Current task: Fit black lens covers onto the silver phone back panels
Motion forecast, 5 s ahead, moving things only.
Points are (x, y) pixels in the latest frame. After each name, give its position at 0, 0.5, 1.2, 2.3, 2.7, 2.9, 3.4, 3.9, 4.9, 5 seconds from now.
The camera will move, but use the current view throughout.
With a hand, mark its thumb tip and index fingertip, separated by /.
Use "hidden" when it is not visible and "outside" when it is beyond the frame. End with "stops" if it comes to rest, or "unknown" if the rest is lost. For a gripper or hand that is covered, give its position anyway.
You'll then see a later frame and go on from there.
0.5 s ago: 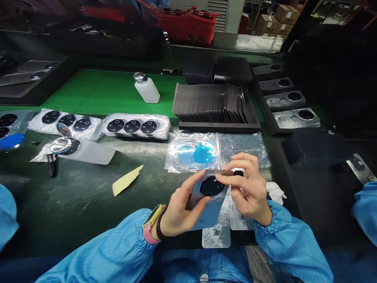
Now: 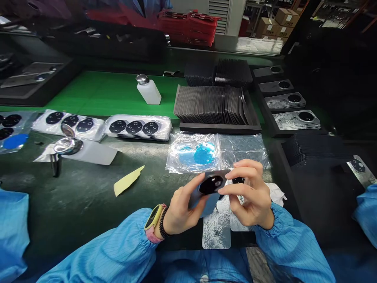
silver phone back panel: (209, 197) (206, 202) (207, 204) (207, 205) (207, 205) (207, 205) (207, 205) (207, 206) (204, 207) (203, 206)
left hand: (205, 192)/(203, 171) (208, 192)/(206, 159) (211, 192)/(207, 159) (211, 192)/(204, 157) stops
right hand: (234, 186)/(220, 194) (221, 174)/(214, 178) (220, 170)/(218, 172) (219, 170)/(216, 172) (219, 170)/(215, 173) (220, 170)/(216, 172) (219, 170)/(215, 172) (219, 169)/(214, 173) (219, 169)/(210, 172) (219, 170)/(210, 172)

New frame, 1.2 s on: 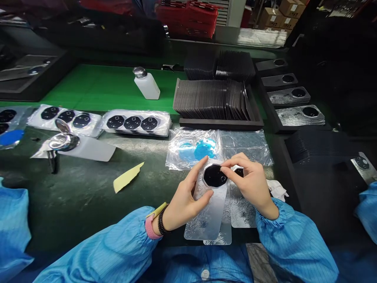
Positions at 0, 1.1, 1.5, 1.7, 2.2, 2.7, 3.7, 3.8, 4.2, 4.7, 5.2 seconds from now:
round black lens cover: (215, 175) (215, 176) (216, 177) (216, 176) (216, 176) (215, 177) (213, 176) (212, 176) (211, 177) (213, 180) (215, 196)
left hand: (212, 189)/(208, 155) (212, 189)/(205, 154) (212, 189)/(204, 154) (213, 189)/(205, 153) (212, 189)/(204, 154) (210, 185)/(205, 153) (210, 185)/(204, 152) (210, 184)/(204, 151) (208, 185)/(203, 153) (208, 189)/(204, 157) (207, 201)/(201, 178)
right hand: (221, 167)/(219, 168) (220, 167)/(217, 169) (220, 167)/(216, 170) (221, 166)/(217, 169) (220, 167)/(215, 169) (220, 166)/(215, 170) (221, 166)/(211, 169) (221, 167)/(211, 169) (221, 171)/(210, 170) (224, 182)/(211, 172) (228, 193)/(210, 185)

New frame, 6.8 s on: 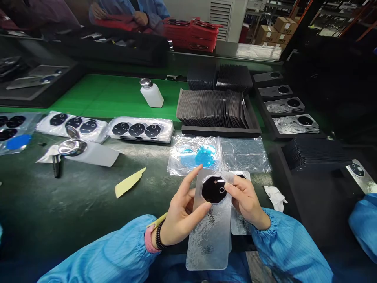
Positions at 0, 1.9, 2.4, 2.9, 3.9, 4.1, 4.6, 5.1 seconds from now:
silver phone back panel: (211, 220) (192, 182) (212, 219) (202, 216) (193, 199) (177, 189) (267, 96) (244, 106)
round black lens cover: (214, 189) (187, 162) (214, 194) hidden (186, 172) (160, 169) hidden hidden
left hand: (208, 202)/(201, 165) (185, 156)/(193, 145) (211, 188)/(222, 179) (205, 171)/(218, 188) (181, 172)/(188, 150) (154, 167)/(155, 144) (184, 178)/(181, 147) (193, 169)/(199, 154)

